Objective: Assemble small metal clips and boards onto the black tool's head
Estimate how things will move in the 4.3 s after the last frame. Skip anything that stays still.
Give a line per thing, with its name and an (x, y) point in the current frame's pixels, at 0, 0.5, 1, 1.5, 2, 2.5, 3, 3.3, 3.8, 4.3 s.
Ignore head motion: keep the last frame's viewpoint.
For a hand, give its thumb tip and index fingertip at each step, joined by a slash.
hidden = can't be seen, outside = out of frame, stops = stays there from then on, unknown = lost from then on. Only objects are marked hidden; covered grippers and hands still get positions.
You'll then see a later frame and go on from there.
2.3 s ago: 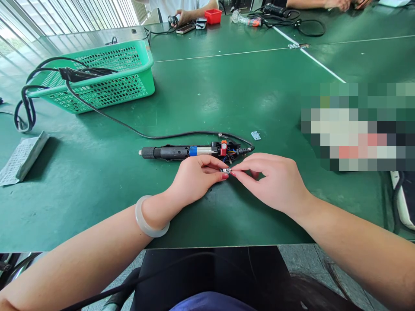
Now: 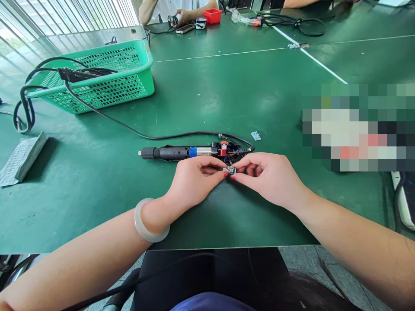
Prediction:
small grey-blue switch housing with metal contacts: (230, 170) (231, 171) (231, 173) (227, 172) (226, 173) (224, 176) (223, 176) (221, 181) (219, 177) (220, 174)
small metal contact clip: hidden hidden hidden hidden (216, 168) (217, 169) (214, 168) (208, 167) hidden hidden
left hand: (229, 173)/(227, 169) (229, 172)/(228, 170) (223, 170)/(227, 173) (214, 161)/(218, 165) (212, 164)/(217, 167) (213, 165)/(216, 167) (210, 165)/(215, 163) (203, 168)/(212, 163) (217, 171)/(221, 172) (221, 171)/(222, 170)
right hand: (232, 176)/(233, 172) (232, 176)/(234, 172) (231, 177)/(232, 173) (232, 176)/(232, 172) (229, 178)/(230, 174) (226, 182)/(229, 177) (226, 183)/(228, 179) (224, 187)/(226, 182) (223, 181)/(222, 177) (225, 176)/(219, 172)

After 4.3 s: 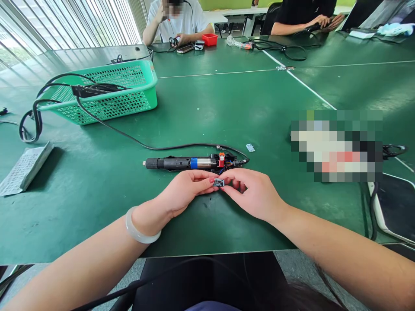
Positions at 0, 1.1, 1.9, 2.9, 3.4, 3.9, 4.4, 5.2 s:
small grey-blue switch housing with metal contacts: (219, 183) (223, 178) (206, 172) (217, 180) (217, 179) (217, 178) (217, 176) (216, 174)
left hand: (220, 181)/(221, 180) (216, 184)/(223, 177) (210, 173)/(206, 172) (216, 179)/(224, 171) (214, 176)/(225, 170) (214, 175)/(225, 167) (215, 174)/(222, 168) (219, 179)/(220, 170)
right hand: (224, 185)/(219, 182) (226, 176)/(225, 179) (226, 174)/(224, 176) stops

